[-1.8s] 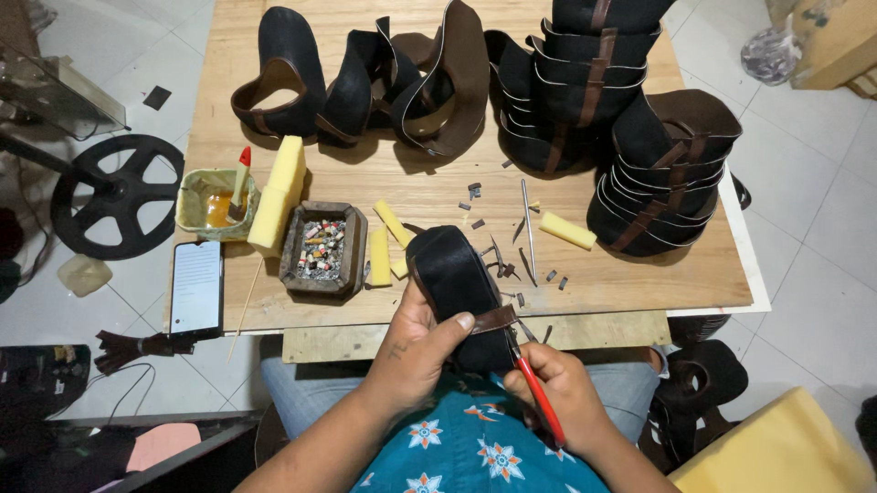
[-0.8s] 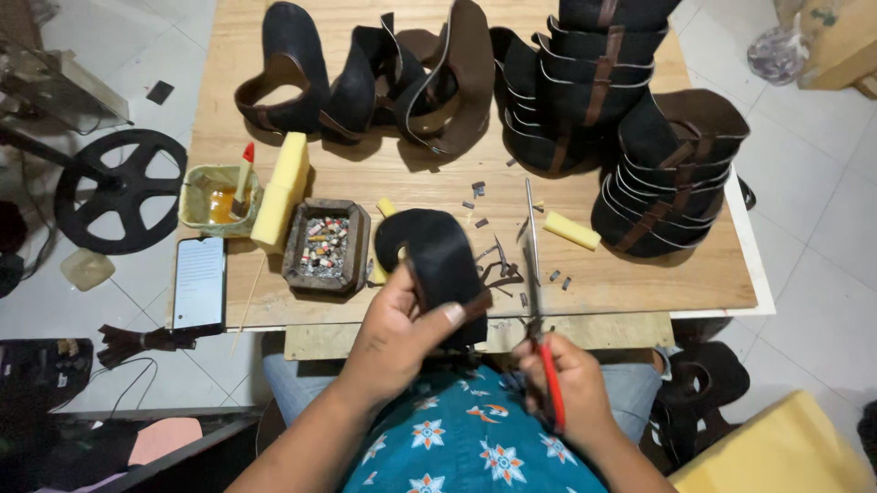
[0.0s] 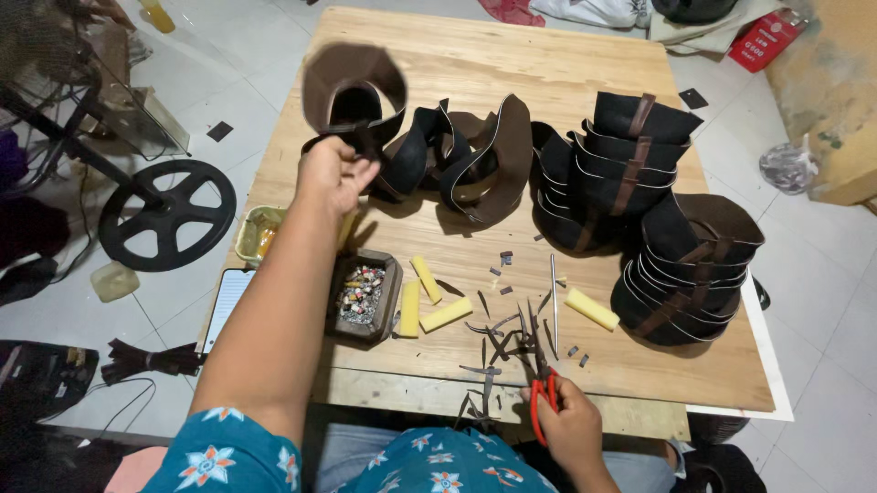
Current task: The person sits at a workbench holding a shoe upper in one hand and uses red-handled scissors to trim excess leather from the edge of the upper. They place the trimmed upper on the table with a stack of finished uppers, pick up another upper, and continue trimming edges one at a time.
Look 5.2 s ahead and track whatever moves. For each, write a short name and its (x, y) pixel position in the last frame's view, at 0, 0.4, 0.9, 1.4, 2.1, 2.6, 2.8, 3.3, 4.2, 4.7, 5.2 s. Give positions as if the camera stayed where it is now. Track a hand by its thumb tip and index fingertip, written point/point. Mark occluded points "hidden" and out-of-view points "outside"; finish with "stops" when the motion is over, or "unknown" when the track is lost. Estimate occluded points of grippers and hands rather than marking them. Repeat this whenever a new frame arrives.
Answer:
red-handled scissors: (541, 375) (549, 379) (549, 365) (525, 320) (590, 357) (617, 379) (610, 371) (564, 326) (485, 340) (555, 387) (595, 376)
black shoe upper with brown strip: (354, 103) (383, 134) stops
nested stack of shoe uppers: (261, 486) (261, 486) (261, 486) (261, 486) (261, 486) (268, 488) outside outside outside (462, 303) (538, 301)
left hand: (358, 132)/(360, 128) (404, 216)/(407, 197) (431, 436)/(439, 405) outside outside outside outside outside outside (411, 376)/(410, 358) (441, 265)/(422, 246)
right hand: (534, 393)/(540, 387) (534, 397)/(548, 391) (544, 388)/(556, 377) (519, 346)/(527, 344) (562, 346)/(565, 341) (575, 356)/(583, 352) (569, 352)/(577, 349) (555, 342)/(565, 340) (485, 361)/(495, 342) (547, 377)/(538, 369) (567, 388)/(569, 367)

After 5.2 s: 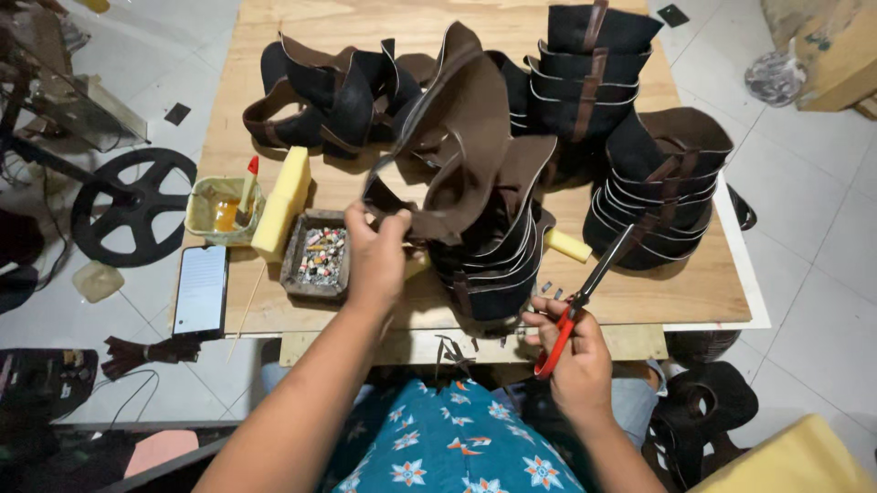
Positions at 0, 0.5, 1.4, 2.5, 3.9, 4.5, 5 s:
red-handled scissors: (574, 310) (552, 304) (498, 384) (502, 384) (528, 361) (537, 325) (502, 380)
black shoe upper with brown strip: (441, 157) (386, 308) (403, 296) (415, 291) (387, 274) (426, 285) (412, 310)
left hand: (406, 217)/(385, 201) (263, 366)/(351, 318) (421, 320)/(411, 279) (437, 328)/(427, 272) (401, 314)/(398, 271) (467, 349)/(465, 313) (421, 317)/(411, 272)
right hand: (547, 325)/(549, 304) (528, 326)/(519, 299) (499, 420)/(478, 402) (501, 415)/(485, 403) (510, 397)/(507, 366) (487, 357)/(501, 330) (483, 404)/(480, 386)

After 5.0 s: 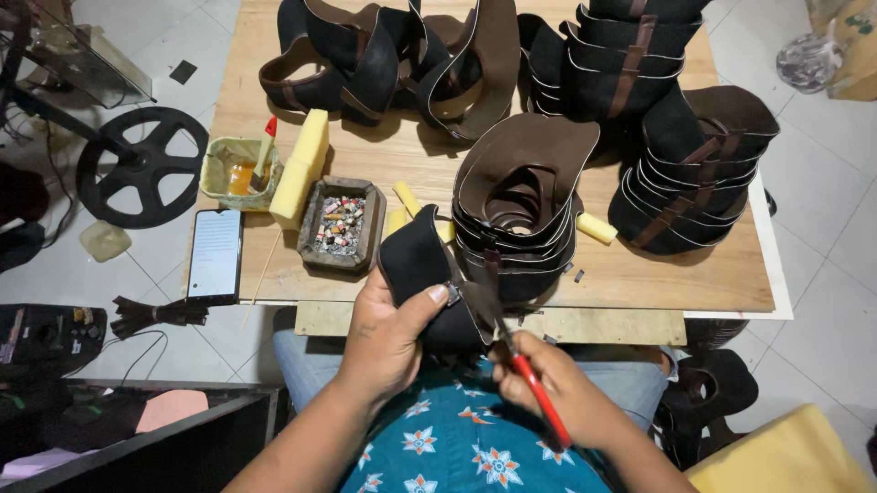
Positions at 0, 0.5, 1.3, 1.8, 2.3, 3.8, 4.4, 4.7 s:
red-handled scissors: (517, 359) (510, 364) (504, 364) (501, 363) (519, 336) (592, 331) (739, 306) (641, 273)
black shoe upper with brown strip: (433, 285) (405, 260) (437, 294) (437, 296) (440, 286) (522, 254) (751, 299) (708, 283)
left hand: (443, 292)/(434, 246) (426, 274)/(412, 237) (454, 303)/(427, 243) (457, 305)/(434, 243) (457, 307)/(439, 248) (493, 371)/(505, 348) (486, 310)/(487, 275) (491, 304)/(495, 272)
right hand: (498, 381)/(493, 363) (501, 395)/(499, 385) (489, 385)/(488, 383) (492, 383)/(488, 383) (510, 361)/(495, 355) (534, 378)/(538, 340) (713, 321)/(744, 311) (647, 296)/(658, 278)

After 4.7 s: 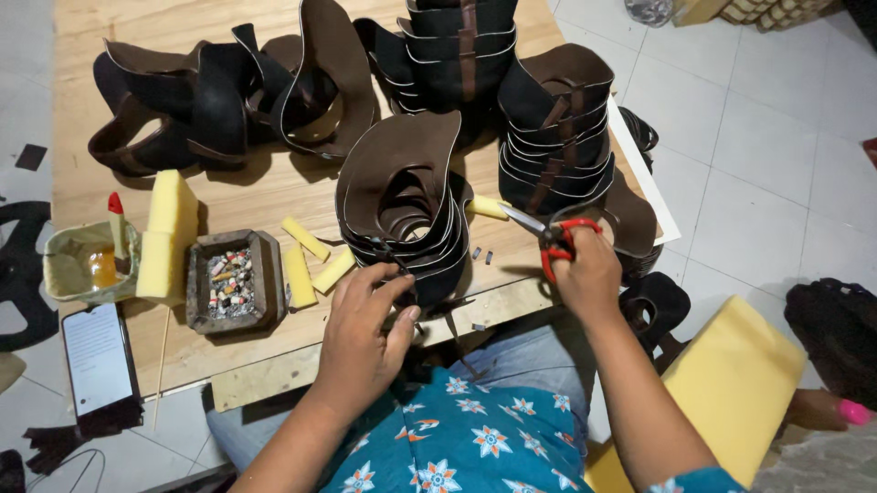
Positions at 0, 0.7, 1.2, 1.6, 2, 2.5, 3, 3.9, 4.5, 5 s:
red-handled scissors: (552, 234) (554, 239) (427, 197) (466, 267) (432, 347) (437, 354) stops
black shoe upper with brown strip: (610, 226) (578, 245) stops
black shoe upper with brown strip: (399, 178) (399, 178) (387, 179) (273, 297) (247, 341) (262, 333) (267, 329) (258, 315) (289, 311) (283, 315)
left hand: (412, 314)/(406, 282) (403, 319)/(393, 287) (427, 338)/(414, 278) (386, 328)/(373, 285) (324, 326)/(319, 283) (344, 322)/(330, 286) (355, 326)/(333, 279) (315, 317)/(316, 275) (340, 316)/(339, 279) (304, 308)/(315, 263)
right hand: (564, 254)/(567, 235) (542, 263)/(561, 239) (455, 208)/(438, 182) (435, 321)/(432, 274) (437, 382)/(424, 376) (441, 386)/(434, 383) (441, 384)/(437, 385) (443, 383)/(435, 389) (440, 373)/(430, 382) (433, 383)/(429, 377)

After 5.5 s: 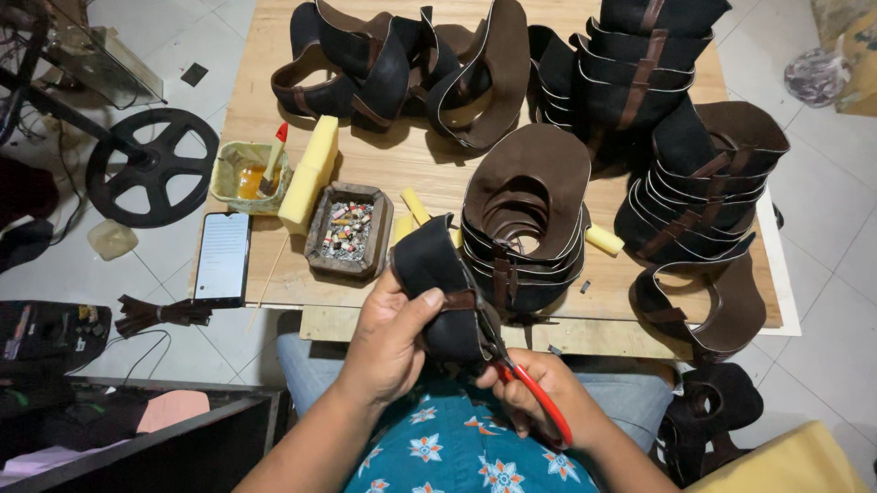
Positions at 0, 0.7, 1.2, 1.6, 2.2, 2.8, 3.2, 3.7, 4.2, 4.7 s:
red-handled scissors: (506, 362) (511, 359) (511, 357) (512, 361) (779, 393) (707, 301) (544, 246) (494, 204) (532, 199) (511, 173)
black shoe upper with brown strip: (441, 290) (455, 304) (443, 285) (449, 290) (680, 243) (736, 272) (729, 285) stops
black shoe upper with brown strip: (526, 188) (526, 188) (526, 188) (526, 188) (526, 188) (526, 188) (526, 188) (538, 192) (543, 192) (546, 197)
left hand: (438, 295)/(441, 253) (459, 315)/(455, 266) (444, 293)/(443, 243) (447, 299)/(447, 252) (506, 371)/(507, 307) (476, 340)/(474, 295) (492, 342)/(504, 287) (491, 349)/(509, 302) (490, 350)/(513, 307) (491, 351)/(512, 311)
right hand: (512, 385)/(487, 384) (502, 382)/(488, 374) (496, 390)/(491, 369) (502, 384)/(496, 382) (671, 372)/(711, 350) (681, 318)/(709, 308) (558, 273)/(566, 240) (498, 235)/(512, 222) (529, 219)/(541, 191) (509, 200)/(526, 184)

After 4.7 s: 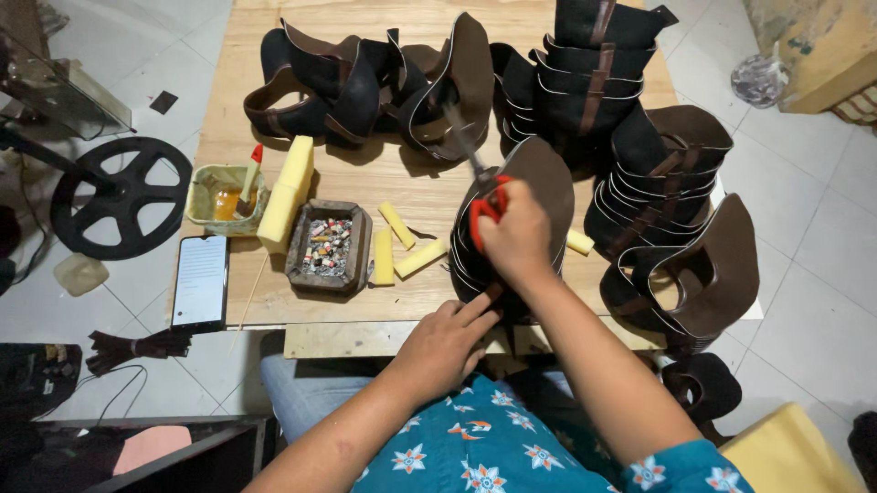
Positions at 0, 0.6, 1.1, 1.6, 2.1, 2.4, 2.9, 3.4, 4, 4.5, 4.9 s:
red-handled scissors: (484, 182) (542, 245) (486, 365) (487, 366) (485, 365) (483, 362) (488, 368) (488, 364) (496, 362) (527, 309) (474, 353)
black shoe upper with brown strip: (518, 203) (419, 279) (390, 283) (390, 280) (390, 278) (397, 280) (387, 269) (390, 274) (368, 268) (404, 272) (389, 271)
left hand: (477, 357)/(494, 315) (447, 326)/(444, 283) (414, 306)/(380, 254) (418, 304)/(380, 252) (421, 309)/(400, 259) (424, 314)/(409, 258) (377, 283)/(382, 247) (385, 287)/(387, 254) (376, 290)/(371, 253) (446, 325)/(446, 298) (447, 315)/(439, 303)
right hand: (484, 208)/(498, 191) (520, 285)/(516, 251) (498, 396)/(468, 387) (497, 392)/(476, 394) (501, 390)/(476, 397) (501, 385)/(475, 395) (494, 386)/(476, 400) (497, 378)/(475, 401) (486, 391)/(484, 383) (471, 326)/(492, 309) (464, 377)/(456, 338)

